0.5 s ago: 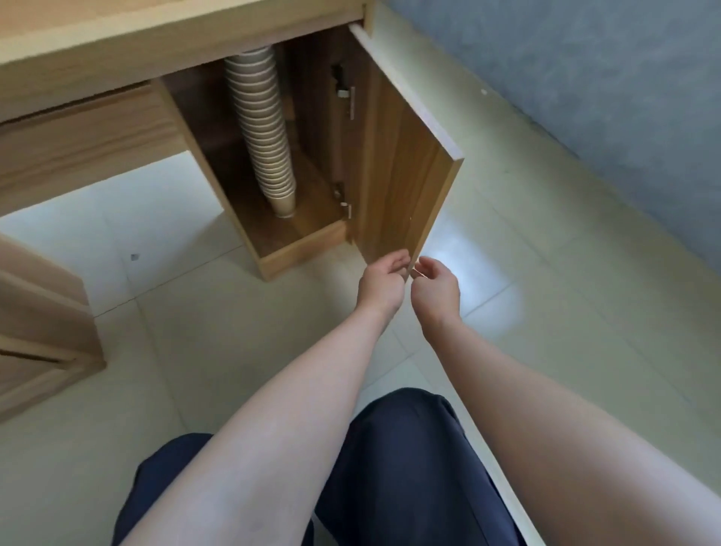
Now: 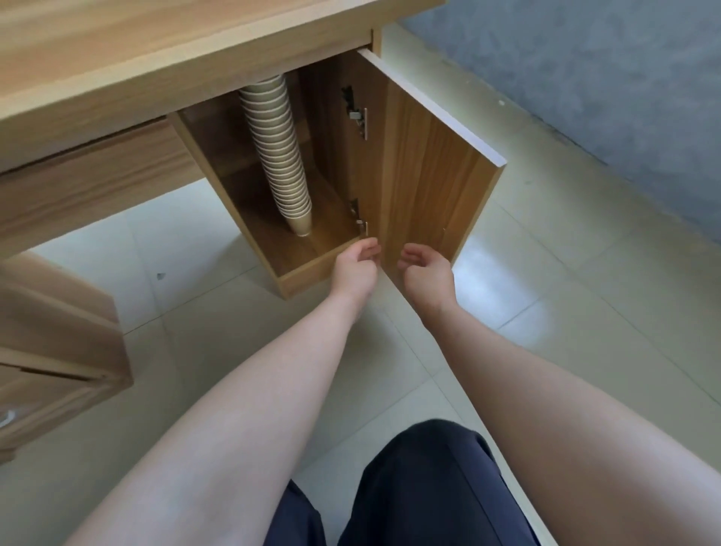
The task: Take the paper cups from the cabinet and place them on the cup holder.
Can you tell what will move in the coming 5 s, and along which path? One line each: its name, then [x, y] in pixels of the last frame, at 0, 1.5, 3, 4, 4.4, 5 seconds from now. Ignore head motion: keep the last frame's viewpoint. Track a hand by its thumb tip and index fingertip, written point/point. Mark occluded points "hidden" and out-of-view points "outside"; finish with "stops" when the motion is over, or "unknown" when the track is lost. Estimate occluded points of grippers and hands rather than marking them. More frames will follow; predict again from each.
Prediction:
stack of brown paper cups: [270, 124] [298, 165] hidden hidden hidden hidden
stack of brown paper cups: [292, 197] [313, 254] hidden outside outside outside
left hand: [366, 272]/[377, 244] [337, 222]/[299, 208] unknown
right hand: [410, 275]/[404, 249] [332, 230]/[333, 211] unknown

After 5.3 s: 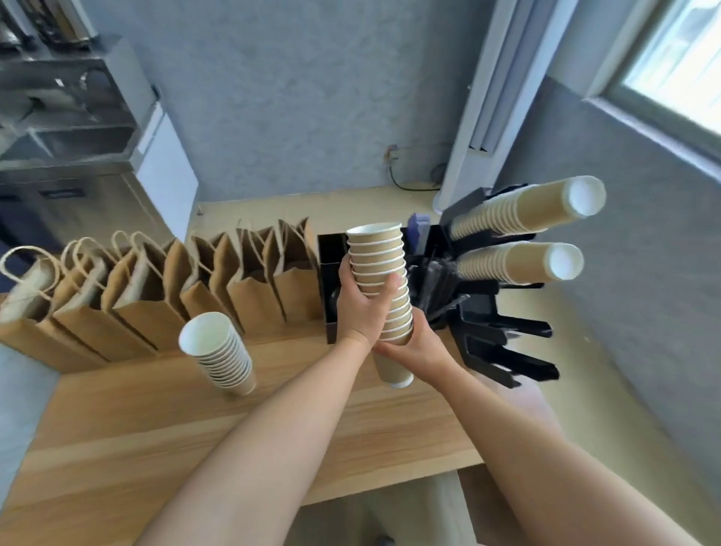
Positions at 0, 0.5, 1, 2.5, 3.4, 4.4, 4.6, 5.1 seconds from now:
stack of brown paper cups: [382, 298] [509, 368] [541, 354] [493, 311] stops
stack of brown paper cups: [220, 355] [220, 355] [220, 355] [220, 355] [220, 355] [462, 385] [527, 409] [579, 411]
left hand: [404, 278]/[366, 255] [530, 327]/[501, 325] [547, 315]/[537, 332] [478, 341]/[495, 350] [235, 391]/[206, 384] [482, 424]/[477, 398] [558, 441]/[544, 413] [573, 390]/[568, 427]
right hand: [373, 347]/[399, 309] [514, 379]/[528, 360] [585, 329]/[561, 362] [525, 360]/[515, 363] [253, 384]/[255, 360] [458, 418]/[453, 383] [524, 424]/[510, 401] [561, 379]/[555, 414]

